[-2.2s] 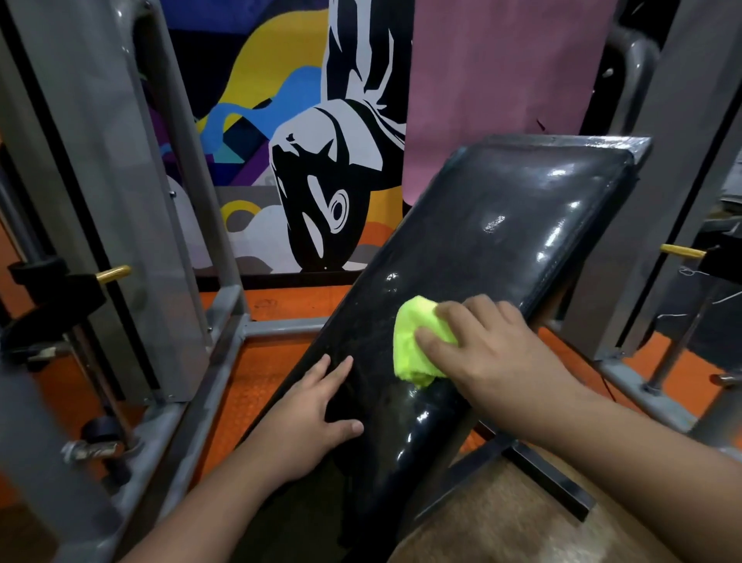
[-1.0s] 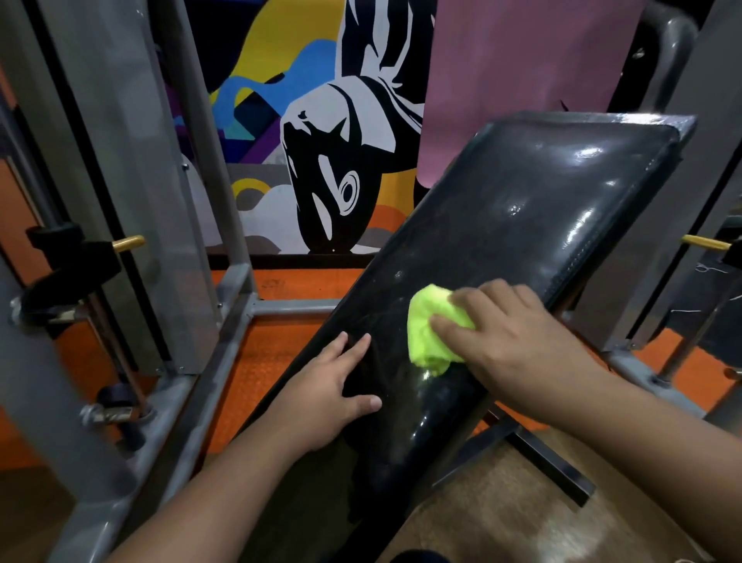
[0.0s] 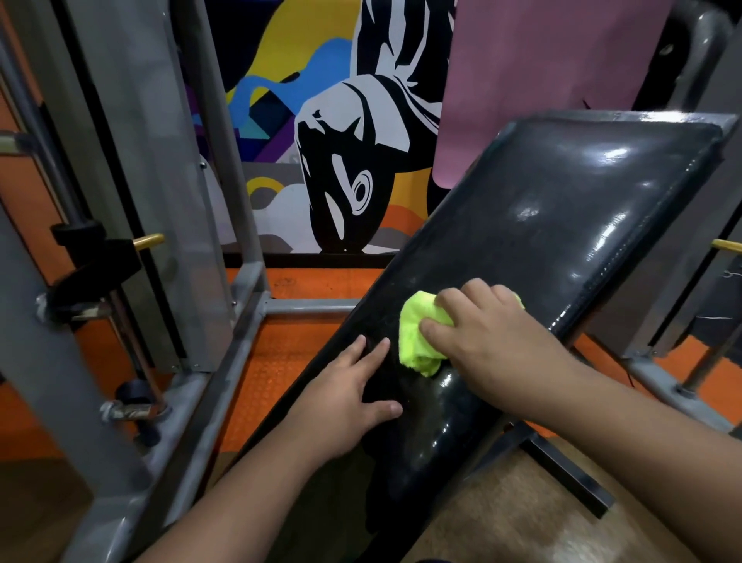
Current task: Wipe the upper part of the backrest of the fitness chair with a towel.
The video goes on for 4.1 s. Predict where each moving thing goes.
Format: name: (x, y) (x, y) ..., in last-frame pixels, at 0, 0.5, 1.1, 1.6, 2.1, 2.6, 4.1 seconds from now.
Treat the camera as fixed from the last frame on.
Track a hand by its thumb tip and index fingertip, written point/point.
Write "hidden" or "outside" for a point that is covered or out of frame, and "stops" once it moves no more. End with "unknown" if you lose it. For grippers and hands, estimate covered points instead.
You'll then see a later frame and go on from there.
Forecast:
neon yellow-green towel: (423, 332) (412, 313) (410, 303) (390, 302) (382, 289) (378, 279) (355, 295)
left hand: (402, 405)/(389, 331) (399, 403)/(387, 332) (401, 405)/(387, 332) (401, 403)/(387, 332) (401, 402)/(385, 331) (402, 403)/(386, 331) (364, 420)/(353, 342)
right hand: (468, 352)/(439, 329) (458, 332)/(435, 315) (454, 317)/(435, 303) (431, 316)/(414, 301) (423, 303)/(408, 287) (408, 286)/(397, 275) (372, 289)/(357, 280)

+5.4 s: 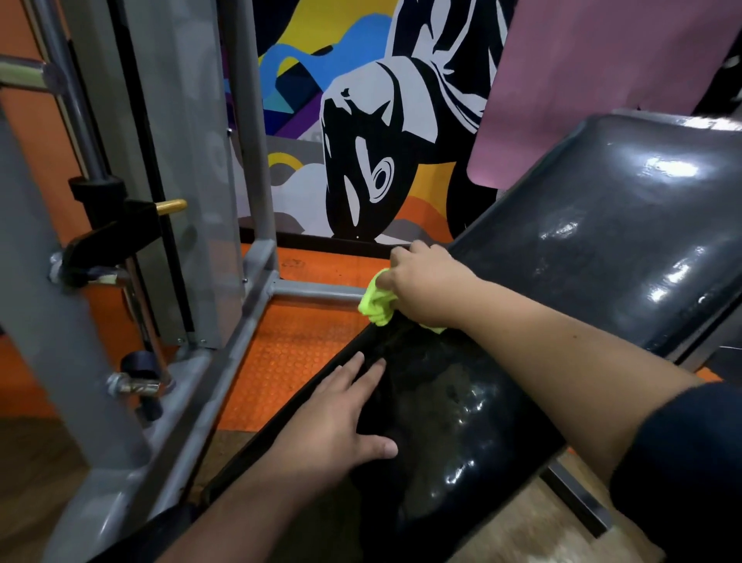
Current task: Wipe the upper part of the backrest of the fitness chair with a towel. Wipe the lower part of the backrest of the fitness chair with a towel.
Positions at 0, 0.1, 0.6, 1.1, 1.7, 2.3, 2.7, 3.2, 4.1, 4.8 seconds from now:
neon yellow-green towel: (379, 300) (374, 302) (391, 307) (396, 326) (397, 335) (395, 361) (407, 382) (406, 406) (427, 433) (451, 432)
left hand: (399, 444)/(386, 349) (396, 442)/(379, 349) (342, 399)/(326, 419) (332, 430)/(357, 381) (334, 438)/(353, 382) (330, 440)/(354, 382) (332, 442)/(355, 383) (332, 443)/(357, 383) (332, 449)/(355, 384) (332, 455)/(353, 386)
right hand: (394, 293)/(379, 279) (392, 301)/(375, 288) (411, 302)/(394, 290) (428, 328)/(409, 317) (432, 347)/(409, 329) (433, 379)/(410, 361) (447, 406)/(419, 381) (446, 417)/(419, 402) (468, 457)/(437, 418) (496, 453)/(463, 416)

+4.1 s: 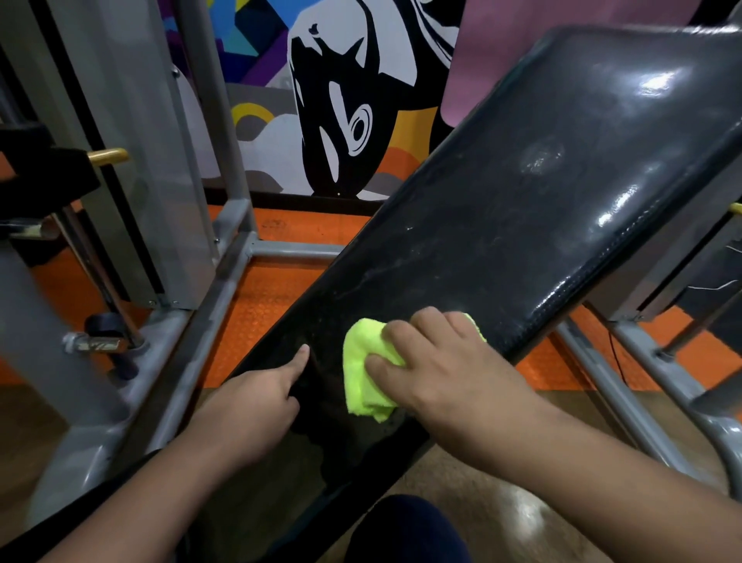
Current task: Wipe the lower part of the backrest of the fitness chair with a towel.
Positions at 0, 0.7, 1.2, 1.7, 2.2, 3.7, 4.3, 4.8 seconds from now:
neon yellow-green towel: (371, 367) (391, 363) (391, 397) (369, 384) (361, 389) (330, 335) (314, 321) (305, 333)
left hand: (286, 390)/(309, 328) (286, 395)/(307, 330) (286, 388)/(301, 331) (274, 427)/(288, 396) (272, 463)/(302, 413) (264, 472)/(295, 413) (263, 470)/(294, 411) (258, 471)/(286, 409)
right hand: (411, 387)/(380, 353) (433, 380)/(403, 348) (426, 415)/(398, 384) (411, 409)/(380, 375) (404, 408)/(372, 379) (375, 354)/(359, 339) (359, 337)/(344, 325) (342, 340)/(327, 326)

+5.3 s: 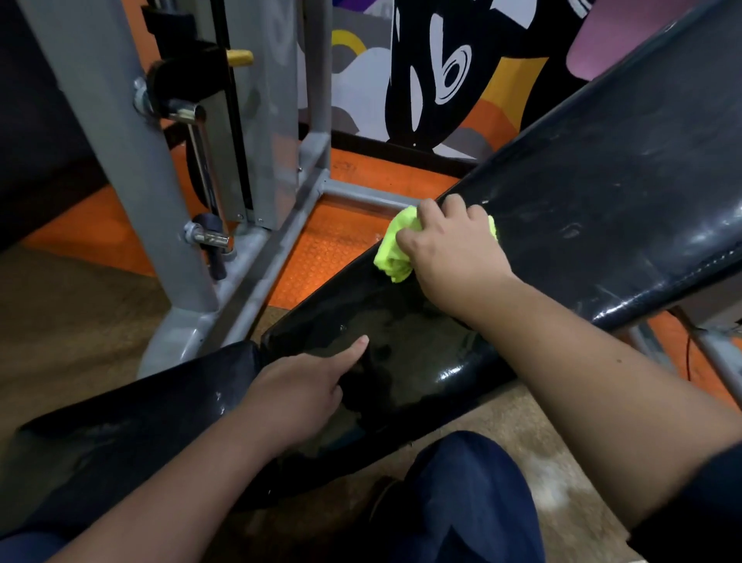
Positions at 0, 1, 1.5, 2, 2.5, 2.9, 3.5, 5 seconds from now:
neon yellow-green towel: (399, 244) (382, 236) (373, 226) (371, 232) (359, 247) (358, 250) (362, 261) (372, 311)
left hand: (336, 367)/(365, 316) (339, 374)/(370, 320) (336, 374)/(368, 315) (337, 379)/(370, 322) (336, 381)/(369, 321) (339, 383)/(372, 326) (343, 386)/(373, 323) (339, 390)/(365, 330)
right hand: (427, 260)/(414, 242) (403, 237)/(395, 224) (393, 225)/(380, 206) (391, 220)/(378, 206) (378, 240)/(366, 229) (377, 251)/(365, 236) (383, 268)/(371, 250) (404, 332)/(387, 312)

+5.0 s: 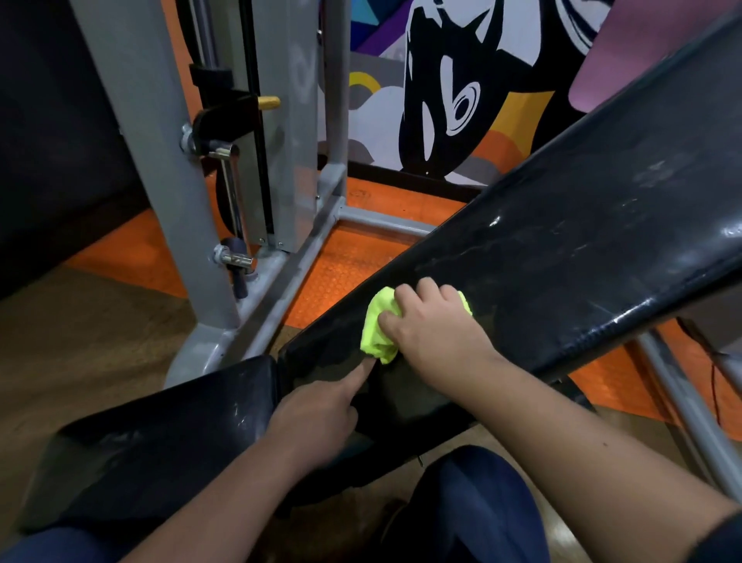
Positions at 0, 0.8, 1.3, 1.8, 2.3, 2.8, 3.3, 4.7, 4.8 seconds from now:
neon yellow-green towel: (381, 324) (388, 340) (397, 363) (385, 359) (397, 370) (392, 404) (382, 394) (368, 339) (370, 319)
left hand: (350, 398)/(375, 343) (324, 394)/(343, 359) (324, 400)/(347, 360) (301, 397)/(323, 363) (309, 396)/(331, 362) (311, 403)/(333, 368) (306, 404)/(327, 371) (306, 399)/(327, 363) (302, 395)/(323, 360)
right hand: (411, 344)/(395, 325) (427, 367)/(406, 342) (441, 386)/(414, 361) (422, 386)/(399, 357) (436, 391)/(408, 359) (427, 418)/(398, 393) (422, 410)/(392, 385) (402, 357)/(382, 334) (405, 342)/(388, 317)

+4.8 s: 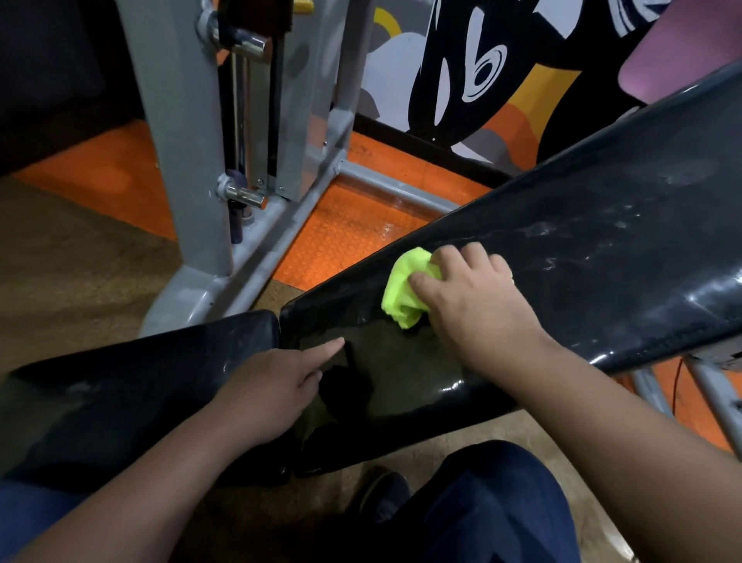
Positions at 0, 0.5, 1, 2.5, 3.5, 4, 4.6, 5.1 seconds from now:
neon yellow-green towel: (407, 286) (407, 285) (397, 278) (371, 252) (352, 249) (339, 267) (350, 284) (349, 302)
left hand: (321, 362)/(348, 325) (316, 359)/(339, 320) (316, 361)/(339, 320) (310, 356)/(331, 318) (307, 346)/(328, 310) stops
right hand: (445, 315)/(429, 285) (444, 305)/(429, 282) (434, 295)/(419, 278) (390, 253)/(382, 242) (364, 246)/(359, 233) (359, 266)/(351, 255) (374, 289)/(363, 276) (384, 321)/(365, 300)

